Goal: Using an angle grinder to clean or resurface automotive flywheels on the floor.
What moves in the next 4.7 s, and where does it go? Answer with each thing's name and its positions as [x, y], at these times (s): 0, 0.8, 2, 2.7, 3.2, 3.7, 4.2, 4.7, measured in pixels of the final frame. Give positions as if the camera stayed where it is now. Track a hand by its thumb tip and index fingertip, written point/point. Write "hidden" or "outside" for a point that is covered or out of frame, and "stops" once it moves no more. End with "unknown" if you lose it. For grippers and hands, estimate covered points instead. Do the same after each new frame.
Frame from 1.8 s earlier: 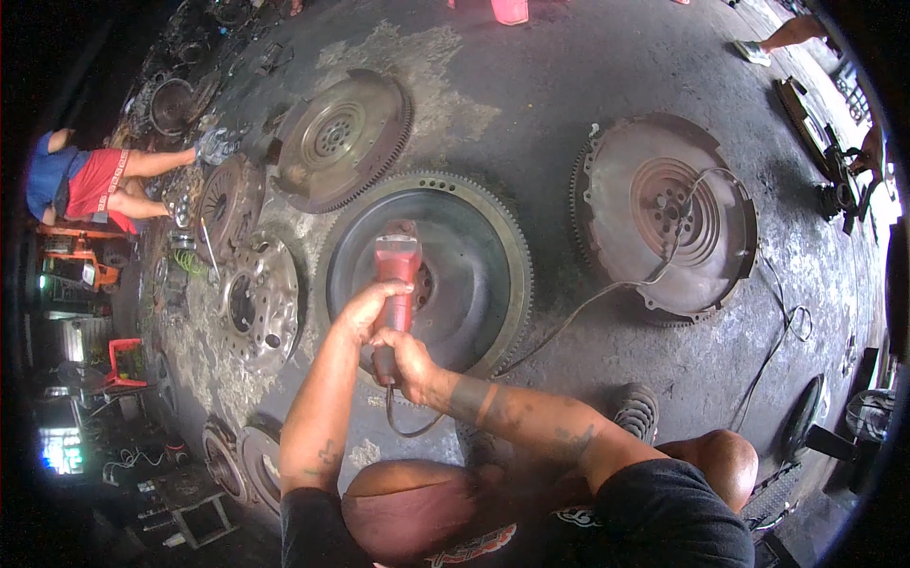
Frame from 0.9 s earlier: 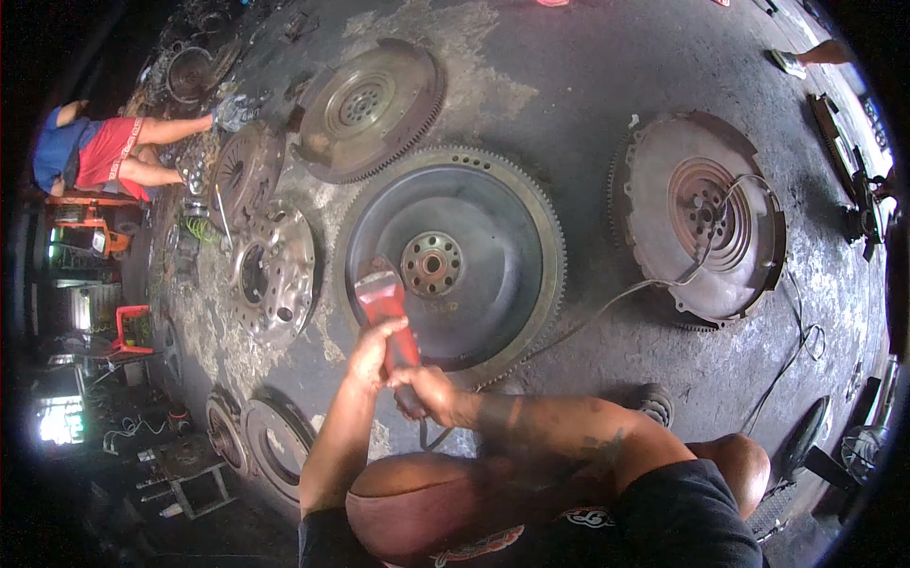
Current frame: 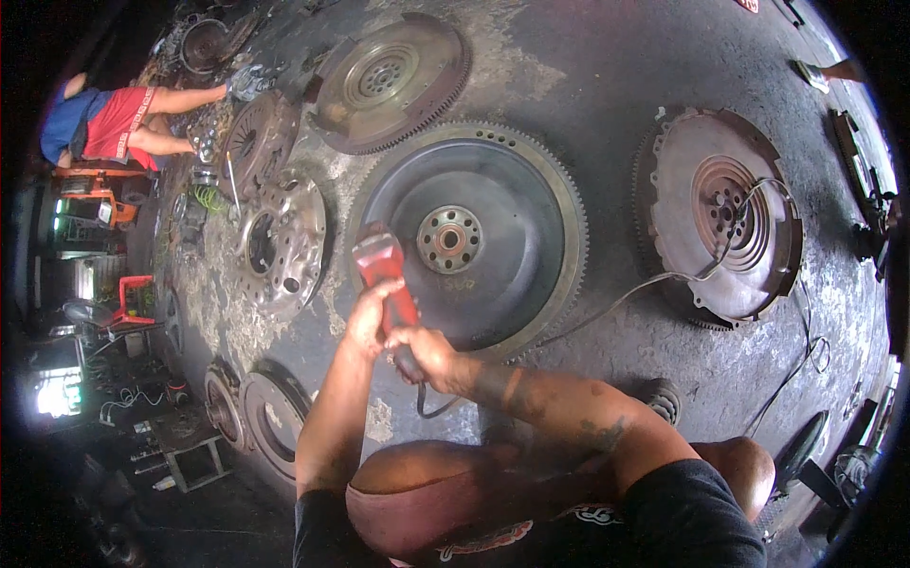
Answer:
red angle grinder: [385, 278] [417, 340] [470, 336] [488, 348] [433, 351] [407, 325] [482, 339] [506, 280]
left hand: [398, 281]/[403, 282] [435, 351]/[438, 344] [484, 359]/[482, 346] [501, 383]/[495, 349] [450, 372]/[455, 358] [421, 336]/[426, 326] [495, 371]/[493, 344] [519, 308]/[513, 287]
right hand: [390, 339]/[393, 351] [435, 414]/[441, 421] [462, 417]/[461, 420] [470, 433]/[473, 415] [463, 424]/[469, 423] [431, 391]/[441, 396] [463, 419]/[467, 406] [487, 362]/[488, 364]

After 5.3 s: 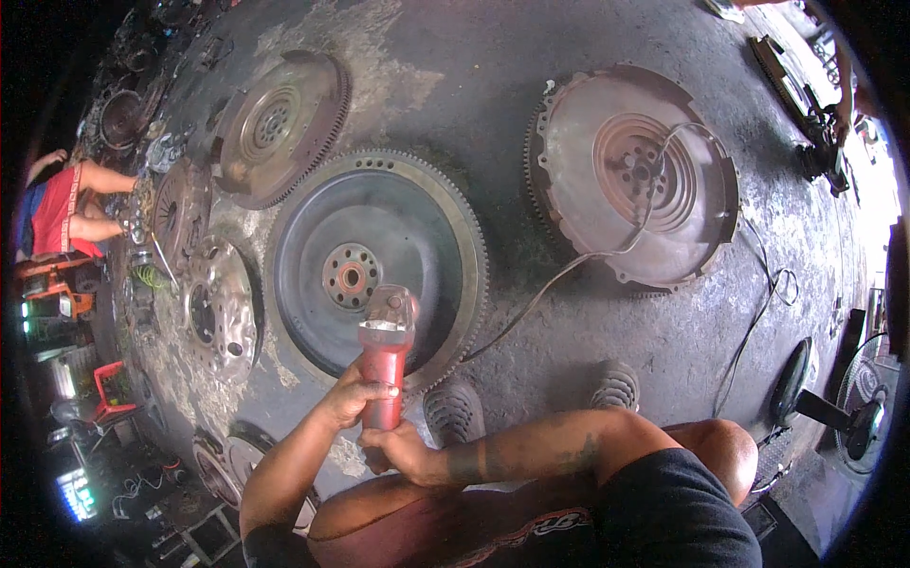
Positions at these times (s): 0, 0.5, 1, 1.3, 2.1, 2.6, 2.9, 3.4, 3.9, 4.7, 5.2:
red angle grinder: [384, 358] [392, 278] [412, 283] [380, 255] [373, 225] [377, 221] [346, 219] [301, 243] [339, 215] [314, 224] [289, 296]
left hand: [395, 392]/[398, 354] [411, 309]/[410, 290] [430, 309]/[424, 292] [402, 268]/[399, 266] [396, 218]/[395, 222] [401, 223]/[402, 228] [365, 205]/[375, 215] [303, 223]/[315, 223] [350, 205]/[358, 214] [321, 206]/[337, 211] [288, 276]/[301, 274]
right hand: [362, 436]/[368, 436] [380, 366]/[389, 371] [390, 358]/[388, 372] [365, 327]/[367, 340] [363, 276]/[359, 286] [361, 280]/[358, 296] [342, 268]/[340, 278] [303, 275]/[308, 285] [320, 266]/[321, 273] [325, 263]/[329, 275] [312, 306]/[330, 313]

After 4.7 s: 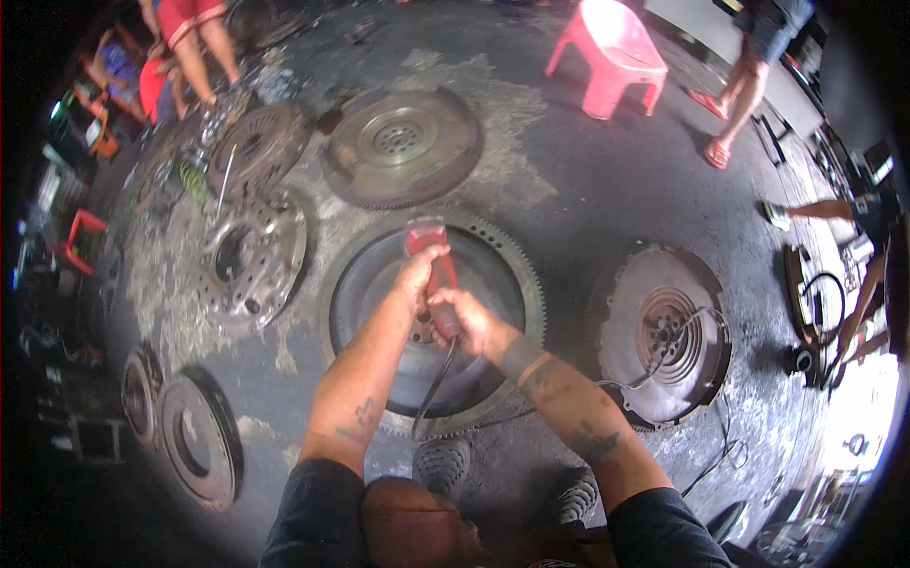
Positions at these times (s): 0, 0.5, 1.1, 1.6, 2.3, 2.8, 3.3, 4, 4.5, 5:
red angle grinder: [432, 258] [368, 301] [356, 347] [357, 339] [326, 419] [350, 434] [369, 435] [437, 395] [391, 373] [278, 392]
left hand: [444, 247]/[446, 258] [379, 284]/[382, 288] [360, 333]/[373, 330] [346, 327]/[353, 320] [347, 443]/[348, 410] [356, 471]/[361, 433] [381, 467]/[387, 425] [436, 429]/[446, 397] [394, 417]/[423, 350] [250, 417]/[287, 383]
right hand: [433, 296]/[426, 307] [401, 323]/[409, 337] [394, 370]/[403, 374] [369, 373]/[374, 385] [343, 493]/[336, 480] [450, 476]/[472, 474] [428, 516]/[434, 508] [419, 487]/[425, 476] [384, 452]/[392, 412] [342, 457]/[349, 409]

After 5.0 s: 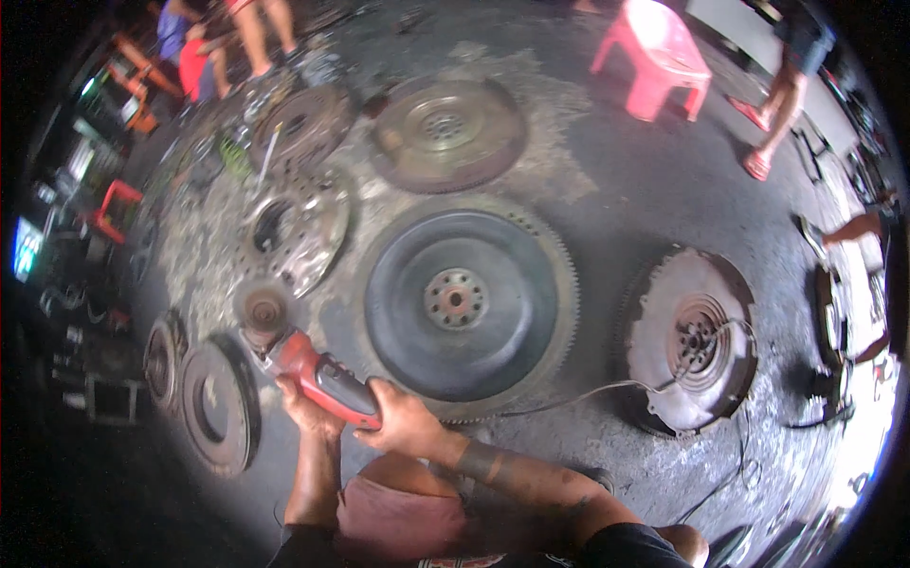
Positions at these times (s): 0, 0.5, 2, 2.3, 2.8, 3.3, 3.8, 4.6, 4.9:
red angle grinder: [303, 364] [303, 396] [279, 440] stops
grinder power cord: [586, 393] [586, 393] [586, 393] [586, 393] [575, 401] [581, 414] [596, 452] [706, 409] [723, 402]
left hand: [273, 383]/[314, 354] [299, 405]/[321, 391] [332, 417]/[330, 418] [366, 372]/[379, 382] [380, 401]/[389, 405] [378, 381]/[387, 388] stops
right hand: [361, 431]/[374, 384] [358, 433]/[358, 403] [561, 332]/[584, 306] [553, 343]/[583, 328] [552, 393]/[573, 368] [533, 432]/[555, 428] [569, 495]/[573, 475] [702, 430]/[701, 414] [722, 418]/[719, 407]

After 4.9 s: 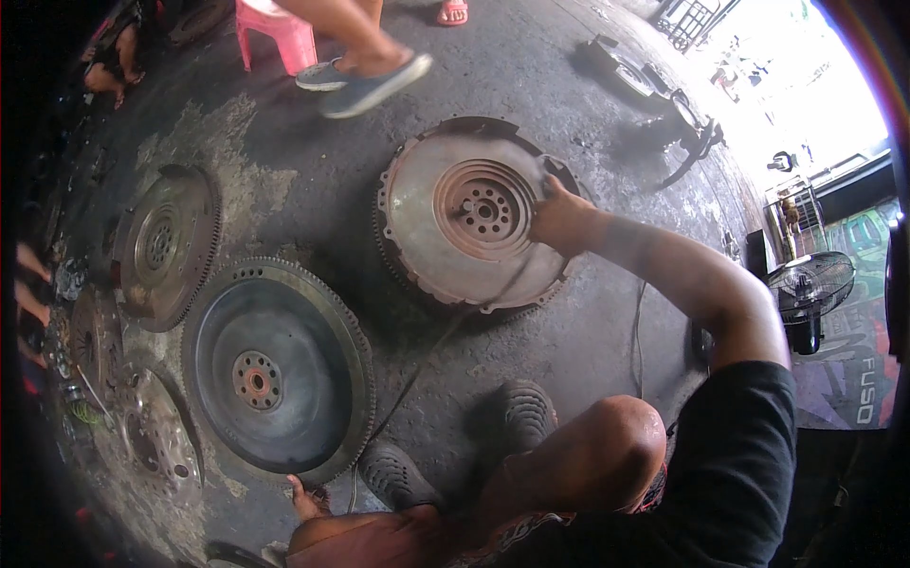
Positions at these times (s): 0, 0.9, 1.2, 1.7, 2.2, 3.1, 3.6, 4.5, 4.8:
large blue-gray toothed flywheel: [263, 378] [262, 377] [261, 379] [269, 373] [269, 373] [269, 373] [269, 373] [276, 370] [279, 368]
grinder power cord: [537, 248] [394, 460] stops
left hand: [286, 475]/[305, 477] [282, 478]/[300, 480] [283, 478]/[300, 482] [299, 500]/[285, 507] [305, 476]/[286, 477] [330, 545]/[330, 550] [319, 518]/[317, 521] [292, 489]/[313, 472] [298, 492]/[320, 474]
right hand: [563, 251]/[551, 244] [577, 363]/[570, 339] [557, 337]/[555, 311] [550, 307]/[551, 272] [681, 428]/[680, 433] [427, 303]/[413, 280] [428, 284]/[427, 263] [371, 388]/[384, 389] [363, 358]/[354, 368]

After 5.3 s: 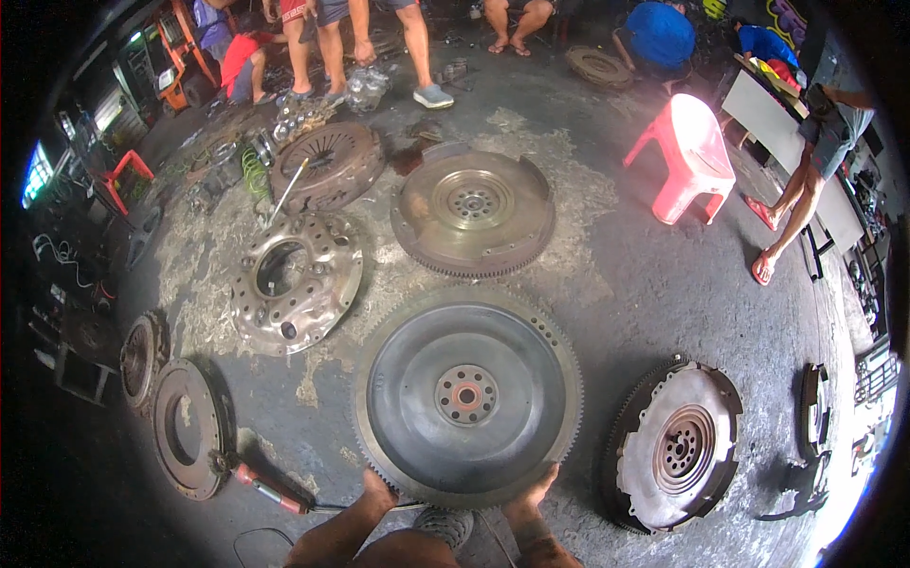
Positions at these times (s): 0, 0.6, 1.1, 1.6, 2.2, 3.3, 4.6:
large blue-gray toothed flywheel: [468, 395] [462, 394] [460, 392] [463, 393] [463, 403] [433, 354] [419, 247]
left hand: [366, 454]/[395, 449] [348, 529]/[346, 529] [390, 478]/[414, 493] [384, 477]/[418, 480] [406, 493]/[422, 487] [345, 434]/[371, 429] [348, 227]/[303, 254]

